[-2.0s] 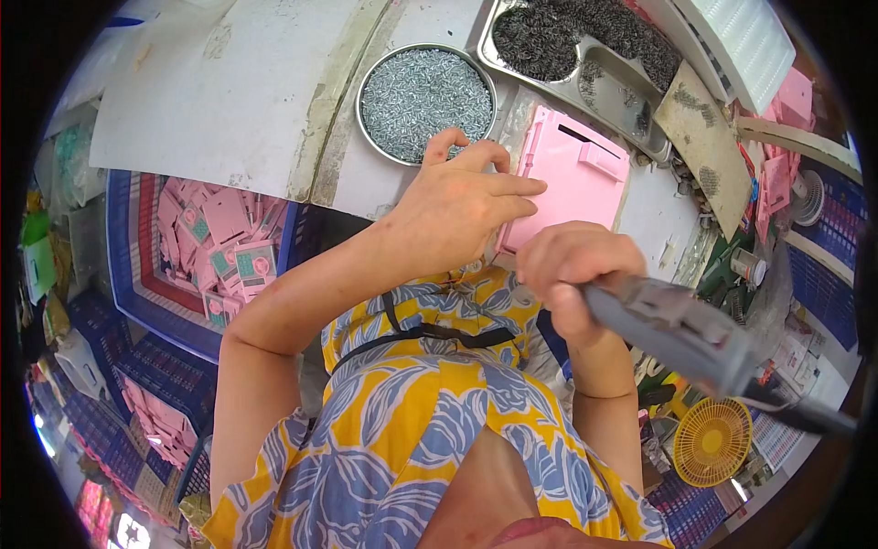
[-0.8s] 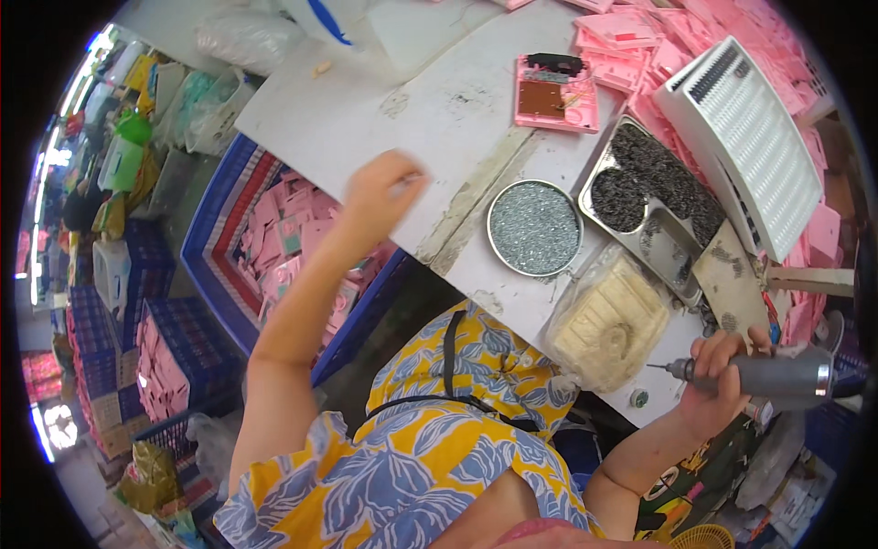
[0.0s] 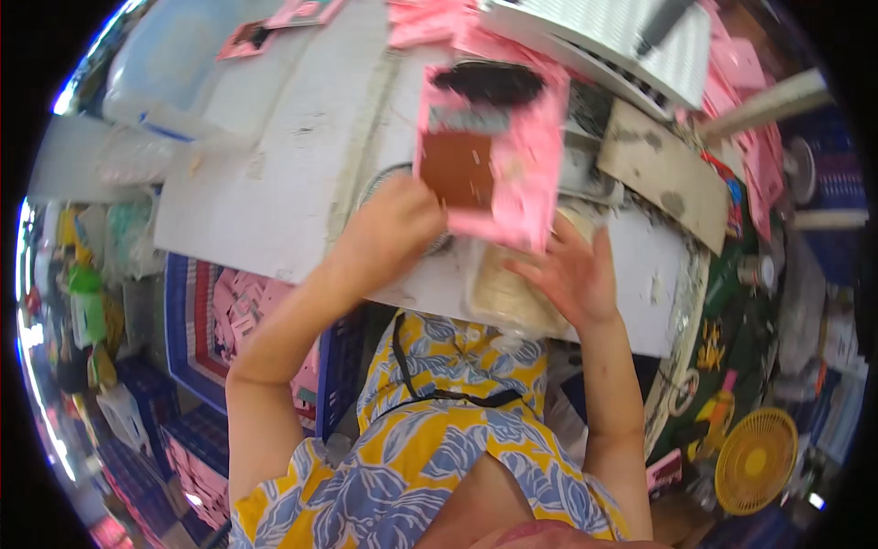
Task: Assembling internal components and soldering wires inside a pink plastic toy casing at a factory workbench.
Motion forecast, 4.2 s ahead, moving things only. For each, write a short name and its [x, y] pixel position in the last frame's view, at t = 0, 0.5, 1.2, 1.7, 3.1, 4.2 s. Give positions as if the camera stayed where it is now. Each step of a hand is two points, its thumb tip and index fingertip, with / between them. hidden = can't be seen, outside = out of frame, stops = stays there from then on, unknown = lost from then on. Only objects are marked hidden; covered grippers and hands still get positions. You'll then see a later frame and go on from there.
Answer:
open pink toy casing with circuit board: [491, 151] [535, 259] stops
left hand: [429, 237]/[436, 223] [486, 322]/[492, 314] [547, 335]/[558, 316] [492, 325]/[495, 317] [476, 335]/[491, 321] [476, 319]/[492, 306]
right hand: [606, 220]/[532, 202] [577, 281]/[589, 246] [572, 342]/[577, 341] [526, 341]/[525, 308] outside [538, 315]/[550, 306]

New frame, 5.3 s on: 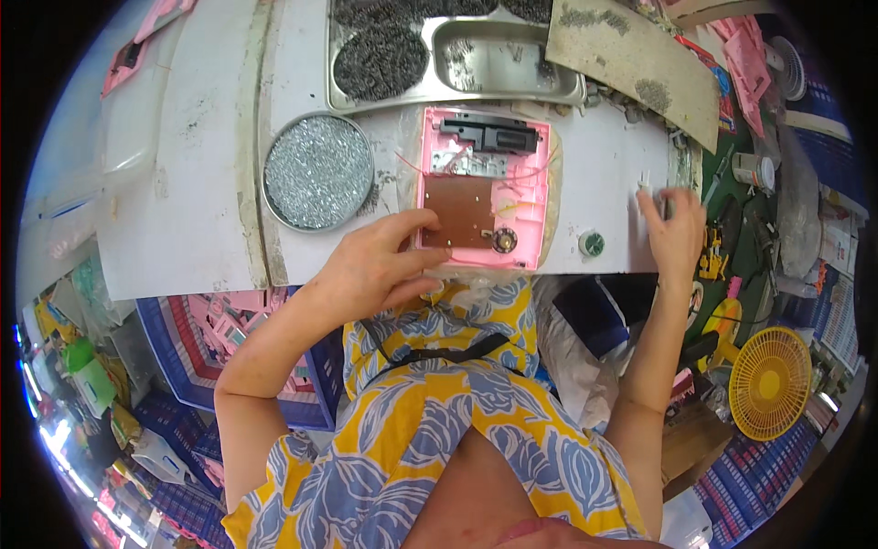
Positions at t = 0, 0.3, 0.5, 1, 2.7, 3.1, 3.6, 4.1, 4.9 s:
translucent plastic latch piece: hidden [674, 187] [671, 198] [636, 190] [533, 214] [518, 212] [510, 206] [520, 211] [520, 211]
small silver motor: hidden hidden hidden hidden hidden hidden hidden [626, 134] [657, 211]
left hand: [428, 278]/[448, 256] [459, 82]/[453, 76] [505, 53]/[506, 45] [500, 43]/[502, 34] [485, 240]/[491, 229] [476, 242]/[489, 229] [471, 252]/[492, 233] [501, 246]/[508, 221] [645, 80]/[637, 70]
right hand: [652, 197]/[664, 195] [659, 181]/[672, 194] [657, 195]/[671, 210] [624, 201]/[640, 201] [561, 235]/[567, 215] [542, 224]/[539, 205] [526, 224]/[527, 208] [621, 139]/[632, 135] [668, 233]/[654, 182]

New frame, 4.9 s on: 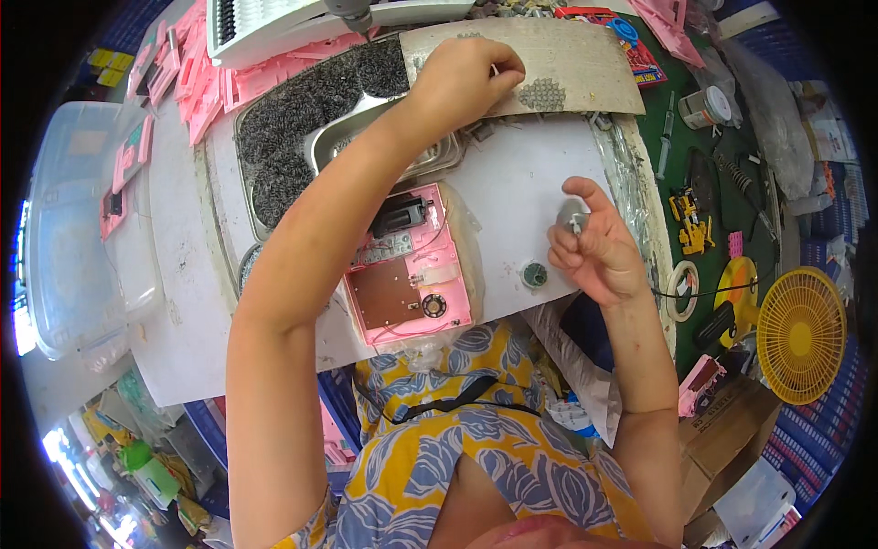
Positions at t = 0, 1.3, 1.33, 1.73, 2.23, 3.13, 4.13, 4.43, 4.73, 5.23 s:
small silver motor: [572, 220] [549, 268] [537, 278] [467, 313] [463, 330] [466, 327] [491, 303] [490, 262] [438, 243] [434, 237]
left hand: [519, 82]/[512, 74] [451, 343]/[456, 323] [454, 345]/[458, 324] [453, 338]/[447, 309] [447, 334]/[440, 325] [448, 336]/[443, 326] [442, 249]/[431, 240] [411, 264]/[406, 257] [361, 261]/[353, 258] [376, 250]/[373, 245]
right hand: [589, 240]/[562, 188] [541, 294]/[538, 254] [535, 300]/[534, 254] [471, 336]/[462, 289] [476, 339]/[472, 322] [476, 336]/[474, 320] [497, 310]/[498, 296] [493, 273]/[494, 248] [448, 252]/[446, 229] [453, 242]/[447, 222]

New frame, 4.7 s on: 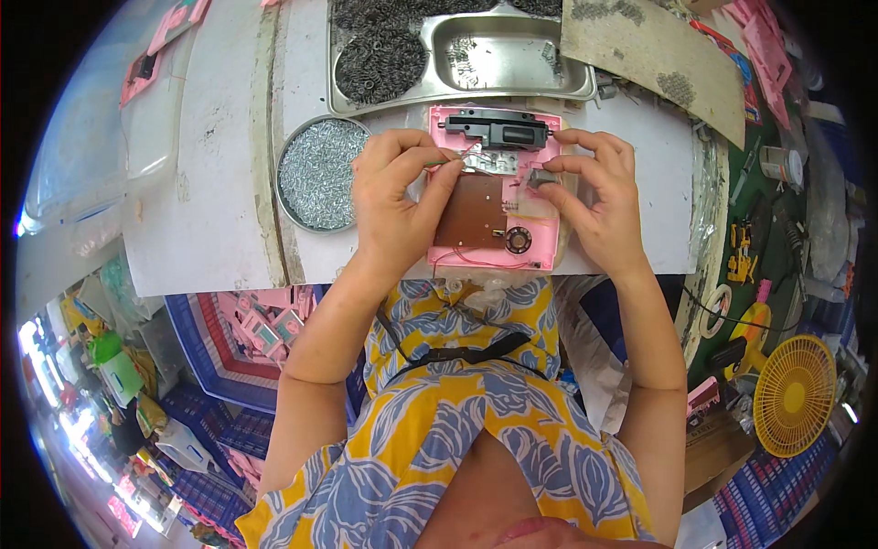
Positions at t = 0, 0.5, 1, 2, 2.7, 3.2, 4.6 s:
black soldering iron: hidden hidden hidden hidden [799, 311] [594, 162] [617, 257]
left hand: [454, 168]/[448, 160] [482, 160]/[481, 153] [479, 179]/[482, 156] [506, 180]/[511, 176] [520, 172]/[522, 162] [529, 190]/[530, 184] [528, 188]/[530, 175]
right hand: [546, 191]/[553, 167] [553, 183]/[557, 161] [516, 177]/[518, 169] [677, 230]/[691, 221] [798, 340]/[796, 330] [546, 191]/[576, 123] [606, 257]/[617, 235]

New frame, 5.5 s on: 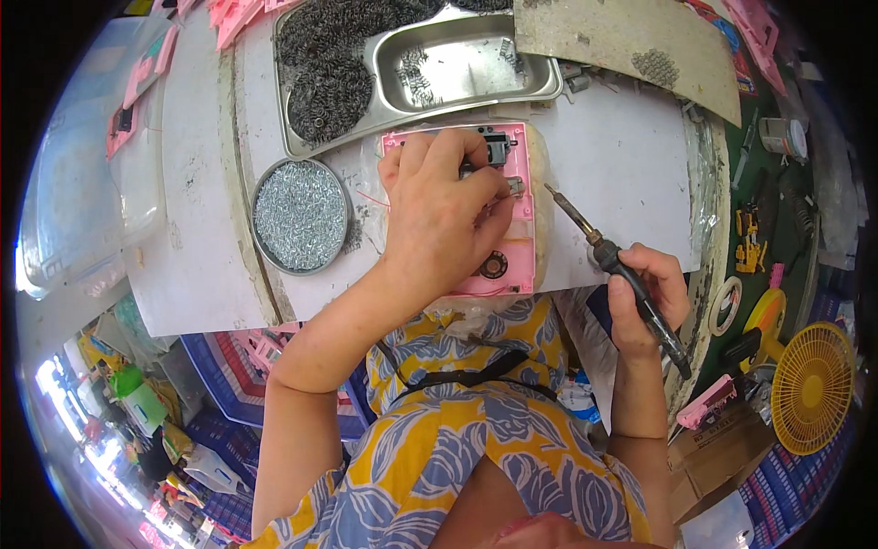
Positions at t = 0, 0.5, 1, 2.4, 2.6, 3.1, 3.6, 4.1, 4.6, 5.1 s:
black soldering iron: [619, 272] [608, 266] [596, 260] [612, 267] [613, 266] [623, 254] [605, 247] [579, 171] [518, 143] [595, 252]
left hand: [501, 205]/[496, 192] [504, 198]/[499, 189] [507, 196]/[504, 185] [510, 193]/[503, 189] [511, 192]/[502, 190] [403, 221]/[393, 191] [447, 168]/[443, 172] [456, 185]/[457, 174] [461, 183]/[459, 187] [460, 185]/[447, 178]
right hand: [610, 275]/[625, 251] [592, 269]/[607, 245] [577, 259]/[591, 237] [597, 271]/[612, 249] [597, 270]/[613, 248] [614, 260]/[629, 237] [590, 254]/[609, 226] [545, 205]/[565, 140] [478, 181]/[493, 113] [572, 264]/[597, 230]

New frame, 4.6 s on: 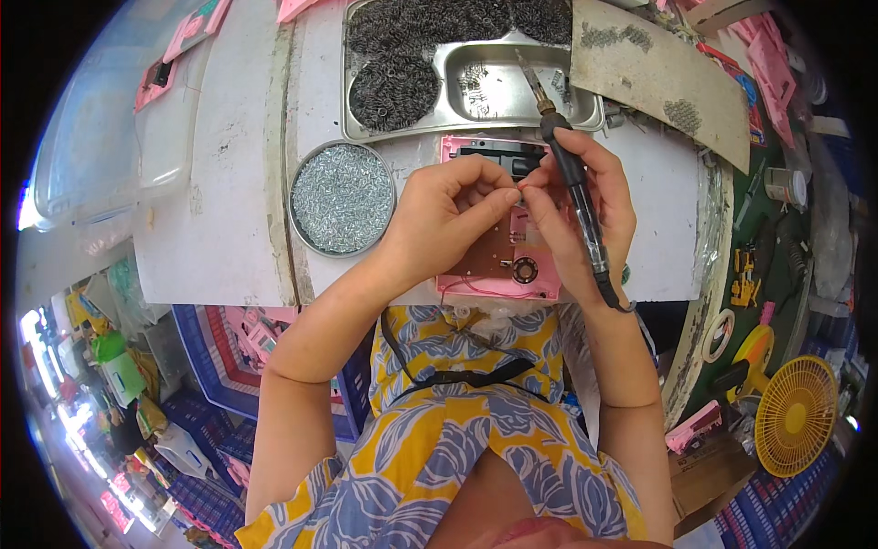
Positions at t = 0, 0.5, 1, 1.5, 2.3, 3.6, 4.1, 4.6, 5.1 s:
black soldering iron: [568, 165] [620, 266] [593, 261] [594, 262] [593, 257] [600, 261] [601, 261] [665, 286] [581, 227]
left hand: [511, 191]/[506, 195] [505, 194]/[494, 186] [502, 190]/[494, 180] [502, 189]/[492, 180] [502, 188]/[491, 181] [502, 188]/[490, 184] [496, 192]/[489, 183] [533, 266]/[545, 245] [527, 246]/[525, 231]
right hand: [527, 191]/[551, 135] [598, 276]/[624, 248] [574, 263]/[588, 241] [576, 264]/[588, 246] [577, 254]/[585, 235] [583, 259]/[594, 240] [581, 259]/[597, 240] [648, 293]/[673, 271] [552, 248]/[577, 207]

